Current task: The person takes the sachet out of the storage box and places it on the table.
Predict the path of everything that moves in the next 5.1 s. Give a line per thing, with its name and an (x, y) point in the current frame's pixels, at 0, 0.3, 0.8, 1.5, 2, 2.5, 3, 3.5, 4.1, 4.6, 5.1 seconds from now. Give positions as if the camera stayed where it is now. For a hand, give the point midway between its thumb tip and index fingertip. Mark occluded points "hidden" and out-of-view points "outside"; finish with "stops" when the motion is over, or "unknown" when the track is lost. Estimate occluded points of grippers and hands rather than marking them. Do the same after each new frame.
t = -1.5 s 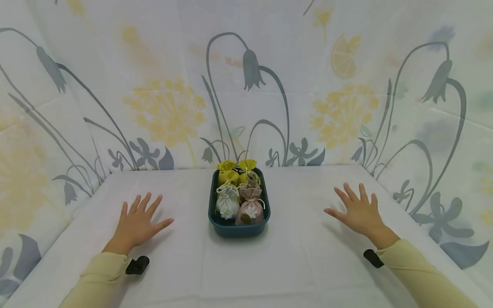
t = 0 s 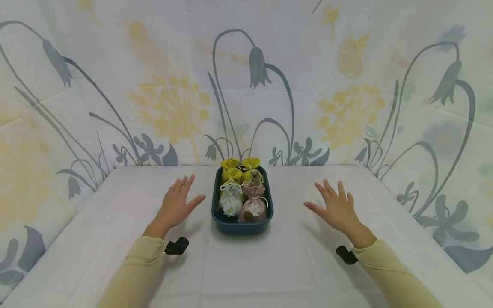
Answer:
left hand: (202, 185) (211, 184) (219, 187) (220, 193) stops

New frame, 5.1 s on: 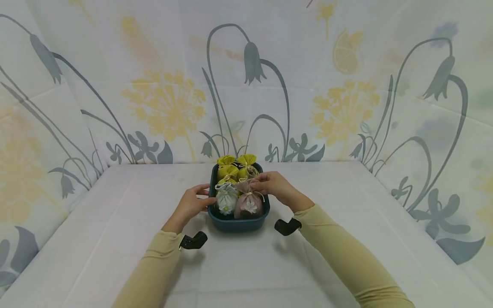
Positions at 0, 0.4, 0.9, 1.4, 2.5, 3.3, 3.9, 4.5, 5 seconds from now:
pink drawstring sachet: (249, 202) (249, 195) (258, 182) (271, 175) (282, 171) stops
right hand: (253, 185) (255, 175) (267, 163) (278, 155) (288, 156) (290, 161) (290, 170) (286, 173) (279, 182)

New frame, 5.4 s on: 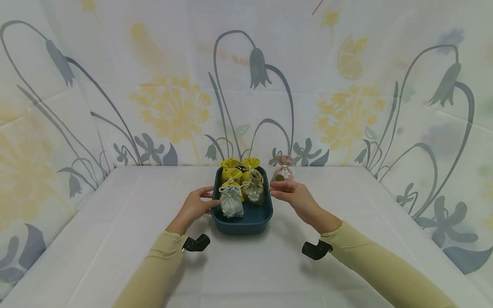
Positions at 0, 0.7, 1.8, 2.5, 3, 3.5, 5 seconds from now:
pale blue drawstring sachet: (231, 203) (231, 203) (231, 204) (232, 207) (232, 208) (238, 208) (300, 199)
right hand: (273, 188) (255, 190) (234, 191) (235, 194) (237, 193) (248, 189) (310, 183)

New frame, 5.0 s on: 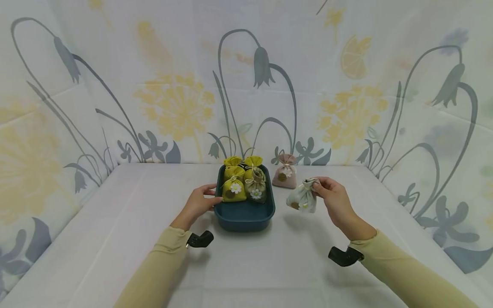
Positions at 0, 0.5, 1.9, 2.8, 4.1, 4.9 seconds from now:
pale blue drawstring sachet: (303, 198) (312, 186) (308, 180) (306, 189) stops
right hand: (312, 182) (322, 171) (317, 167) (323, 178) (306, 181) (292, 172)

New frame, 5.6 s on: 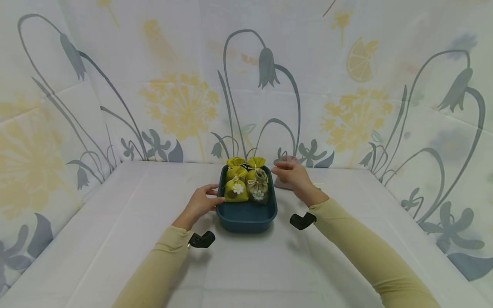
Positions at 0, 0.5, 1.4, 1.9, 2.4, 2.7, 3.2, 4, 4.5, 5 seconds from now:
khaki drawstring sachet: (259, 188) (259, 188) (258, 188) (258, 184) (261, 179) (271, 178) (283, 179) (289, 182) (289, 187) (288, 188)
right hand: (275, 167) (264, 169) (263, 174) (267, 167) (271, 161) (278, 160) (291, 161) (297, 168) (295, 173) (299, 173)

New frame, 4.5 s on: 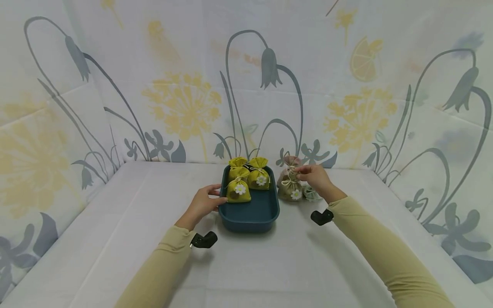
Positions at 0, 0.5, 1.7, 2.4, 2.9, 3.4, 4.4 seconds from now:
right hand: (297, 173) (301, 173) (301, 177) (284, 173) (271, 169) (261, 164) (248, 167)

